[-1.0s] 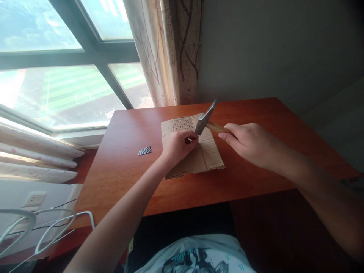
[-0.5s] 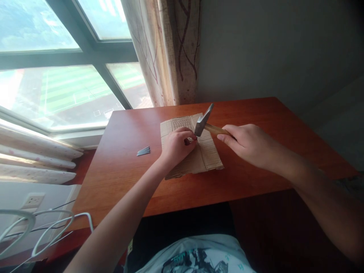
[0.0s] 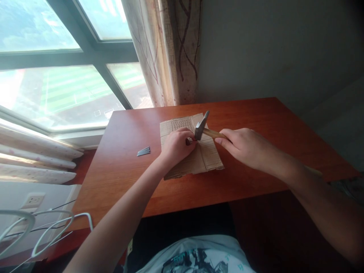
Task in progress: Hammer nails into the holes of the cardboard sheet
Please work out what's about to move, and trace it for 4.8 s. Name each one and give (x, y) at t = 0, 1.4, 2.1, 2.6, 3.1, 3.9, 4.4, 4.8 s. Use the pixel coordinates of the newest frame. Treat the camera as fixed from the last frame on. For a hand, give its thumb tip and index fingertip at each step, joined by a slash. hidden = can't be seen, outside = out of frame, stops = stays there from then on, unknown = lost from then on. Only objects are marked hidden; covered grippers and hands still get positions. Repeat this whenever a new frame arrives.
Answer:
hammer with wooden handle: (215, 134) (217, 139) (253, 111) (260, 111) (260, 110) (268, 112) stops
small metal nail: hidden hidden hidden hidden (147, 154) (193, 138) stops
left hand: (194, 143)/(196, 144) (193, 143)/(197, 143) (152, 138)/(154, 136) (145, 155)/(146, 156) (148, 158)/(148, 160) (192, 140)/(193, 140) stops
right hand: (218, 139)/(229, 146) (218, 143)/(230, 151) (243, 110)/(243, 128) (247, 112)/(249, 132) (248, 112)/(249, 132) (257, 113)/(252, 131) stops

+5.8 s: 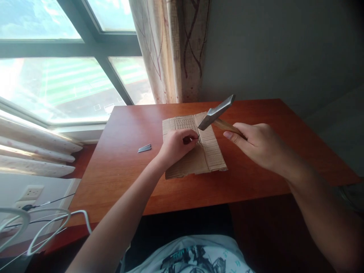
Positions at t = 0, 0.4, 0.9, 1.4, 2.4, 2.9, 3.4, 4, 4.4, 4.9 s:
hammer with wooden handle: (226, 127) (222, 132) (221, 131) (219, 134) (216, 138) (232, 125) (263, 110) (271, 113) (268, 113) (271, 113)
left hand: (194, 141)/(197, 141) (195, 141)/(196, 143) (195, 141)/(197, 143) (194, 142)/(196, 143) (193, 143)/(194, 135) (193, 143)/(194, 138) (194, 144)/(195, 142) (146, 138)/(148, 139) (146, 151)/(144, 153) (146, 151)/(144, 154)
right hand: (224, 135)/(244, 144) (222, 139)/(241, 147) (220, 139)/(239, 148) (219, 140)/(237, 148) (217, 144)/(229, 150) (225, 130)/(238, 141) (250, 108)/(248, 129) (257, 113)/(253, 131) stops

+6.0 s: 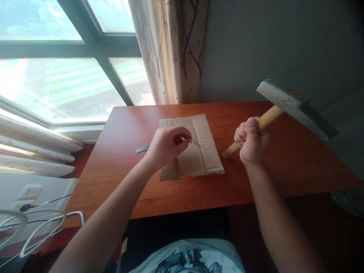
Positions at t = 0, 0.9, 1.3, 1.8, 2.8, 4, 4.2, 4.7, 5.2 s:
hammer with wooden handle: (269, 117) (268, 117) (266, 118) (227, 130) (215, 136) (214, 138) (213, 139) (211, 142) (249, 114)
right hand: (252, 118)/(250, 136) (254, 118)/(250, 136) (251, 119)/(249, 136) (222, 138)/(231, 147) (215, 141)/(234, 153) (215, 145)/(231, 155) (213, 146)/(229, 155) (212, 148)/(225, 156) (240, 117)/(242, 133)

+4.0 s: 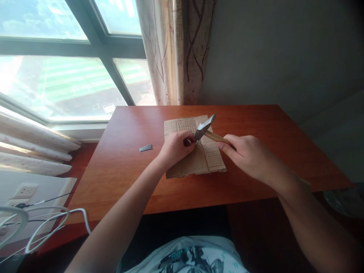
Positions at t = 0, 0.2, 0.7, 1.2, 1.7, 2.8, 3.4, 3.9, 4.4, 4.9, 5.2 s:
hammer with wooden handle: (217, 138) (216, 139) (214, 142) (251, 116) (264, 118) (267, 117) (267, 118) (267, 118) (263, 119) (226, 131) (221, 132)
small metal nail: hidden hidden hidden hidden hidden (150, 151) (189, 140) (191, 140) stops
left hand: (193, 144)/(194, 144) (192, 145)/(193, 138) (192, 146)/(192, 139) (190, 143)/(195, 138) (148, 143)/(149, 142) (148, 157)/(148, 161) (188, 143)/(187, 142) (189, 142)/(190, 141) stops
right hand: (218, 144)/(233, 154) (217, 145)/(231, 154) (215, 147)/(227, 156) (243, 119)/(243, 134) (254, 120)/(249, 136) (256, 120)/(250, 135) (255, 120)/(250, 137) (257, 121)/(251, 136) (252, 122)/(247, 136) (223, 136)/(231, 145) (218, 137)/(236, 148)

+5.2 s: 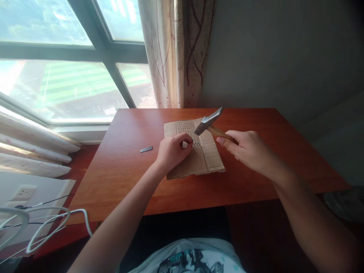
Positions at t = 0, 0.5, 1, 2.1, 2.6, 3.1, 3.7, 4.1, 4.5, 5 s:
hammer with wooden handle: (220, 134) (217, 134) (213, 137) (213, 140) (213, 138) (209, 142) (249, 113) (262, 118) (263, 119) (266, 119)
left hand: (189, 145)/(190, 145) (189, 145)/(191, 145) (189, 146)/(190, 146) (187, 148)/(189, 143) (187, 149)/(186, 144) (186, 150)/(186, 145) (186, 150)/(186, 145) (187, 150)/(186, 145) (153, 144)/(154, 142) (147, 152)/(148, 153)
right hand: (217, 139)/(235, 150) (213, 141)/(230, 150) (212, 142)/(228, 152) (211, 145)/(226, 154) (211, 144)/(225, 152) (209, 146)/(222, 154) (240, 115)/(244, 133) (250, 118)/(247, 134) (249, 120)/(249, 136) (252, 120)/(250, 136)

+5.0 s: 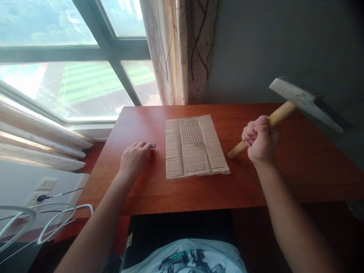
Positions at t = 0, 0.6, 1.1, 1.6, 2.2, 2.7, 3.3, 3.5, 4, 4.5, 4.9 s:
hammer with wooden handle: (280, 114) (280, 115) (280, 115) (281, 114) (279, 115) (238, 133) (223, 130) (217, 134) (217, 134) (216, 135) (214, 138)
small metal nail: hidden (153, 147) (182, 137) (190, 139) (191, 141) (192, 141) stops
left hand: (150, 150)/(152, 151) (151, 151)/(151, 151) (182, 141)/(180, 138) (187, 142)/(188, 141) (189, 143)/(190, 143) (189, 143)/(191, 143) (190, 143)/(192, 143) (189, 143)/(191, 144) (190, 144)/(191, 145) stops
right hand: (263, 116)/(260, 134) (263, 117)/(262, 136) (261, 116)/(261, 135) (263, 116)/(262, 136) (260, 118)/(261, 137) (228, 135)/(236, 144) (216, 137)/(237, 147) (214, 140)/(233, 149) (214, 141)/(232, 150) (214, 142)/(230, 150) (212, 144)/(228, 152)

